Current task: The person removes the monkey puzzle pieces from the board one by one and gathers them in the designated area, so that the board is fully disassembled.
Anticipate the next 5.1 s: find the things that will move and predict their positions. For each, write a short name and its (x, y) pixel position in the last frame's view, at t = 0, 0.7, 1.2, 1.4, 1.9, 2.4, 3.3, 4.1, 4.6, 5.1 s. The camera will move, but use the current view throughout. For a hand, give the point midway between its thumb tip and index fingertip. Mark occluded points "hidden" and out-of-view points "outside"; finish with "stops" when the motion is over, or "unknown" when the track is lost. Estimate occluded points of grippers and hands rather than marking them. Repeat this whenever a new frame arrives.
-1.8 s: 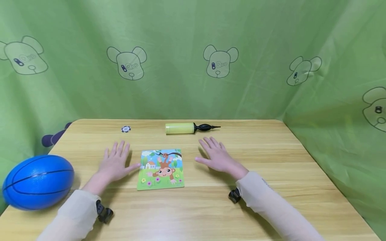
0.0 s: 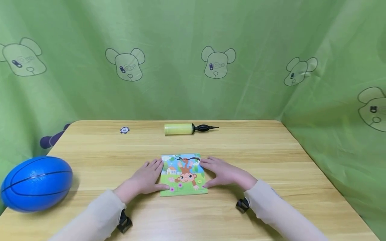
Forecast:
puzzle piece with cloud and leaf: (171, 163) (175, 164) (174, 165) (173, 163) (173, 163) (173, 163) (172, 161) (199, 152) (214, 151) (217, 151)
right hand: (210, 173) (211, 171) (185, 165) (180, 164) (179, 165) (179, 165) (183, 156) (211, 147) (226, 144) (227, 145)

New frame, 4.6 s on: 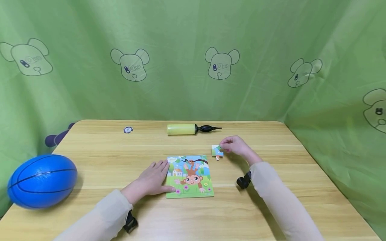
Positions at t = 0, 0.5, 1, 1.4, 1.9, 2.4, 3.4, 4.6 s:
right hand: (229, 145) (230, 146) (231, 147) (231, 146) (216, 146) (199, 158) (192, 164) (194, 160)

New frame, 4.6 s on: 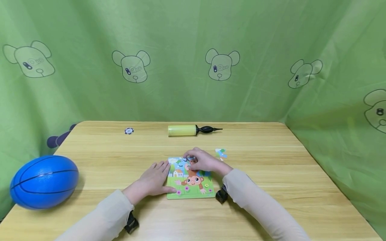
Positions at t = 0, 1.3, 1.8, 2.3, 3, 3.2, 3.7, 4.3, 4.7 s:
puzzle piece with branch and monkey tail: (189, 162) (187, 163) (206, 151) (233, 153) (241, 153) stops
right hand: (195, 161) (203, 164) (219, 149) (245, 148) (252, 149) (252, 149) (247, 145) (219, 155) (208, 167)

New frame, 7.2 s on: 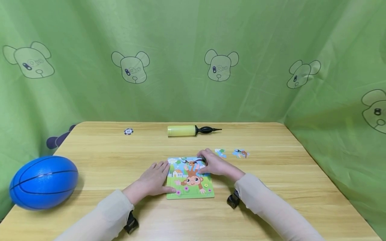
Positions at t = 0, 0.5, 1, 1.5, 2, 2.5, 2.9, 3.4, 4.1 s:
puzzle piece with curved branch end: (201, 164) (201, 162) (227, 151) (254, 150) (263, 153) stops
right hand: (206, 164) (211, 157) (240, 148) (266, 145) (274, 148) (274, 149) (274, 148) (260, 139) (220, 150)

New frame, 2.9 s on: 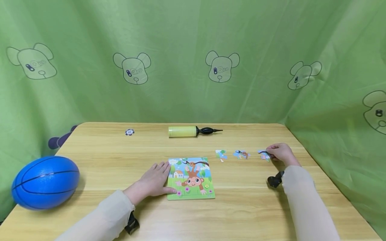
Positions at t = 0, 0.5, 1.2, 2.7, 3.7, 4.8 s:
puzzle piece with house: (179, 177) (179, 177) (179, 177) (178, 177) (181, 174) (201, 170)
right hand: (275, 149) (261, 140) (221, 151) (190, 177) (192, 171) (213, 164)

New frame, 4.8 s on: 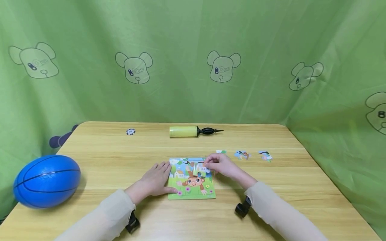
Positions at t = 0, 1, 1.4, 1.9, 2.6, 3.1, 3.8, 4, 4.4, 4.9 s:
puzzle piece with house: (201, 170) (229, 173) stops
puzzle piece with monkey face: (192, 179) (192, 179) (192, 179) (192, 179) (192, 179) (194, 177) (194, 175) (193, 174) (194, 173) (196, 170)
right hand: (214, 164) (240, 167) (239, 166) (228, 166) (206, 174) (201, 174) (201, 173) (201, 171) (201, 166) (207, 163)

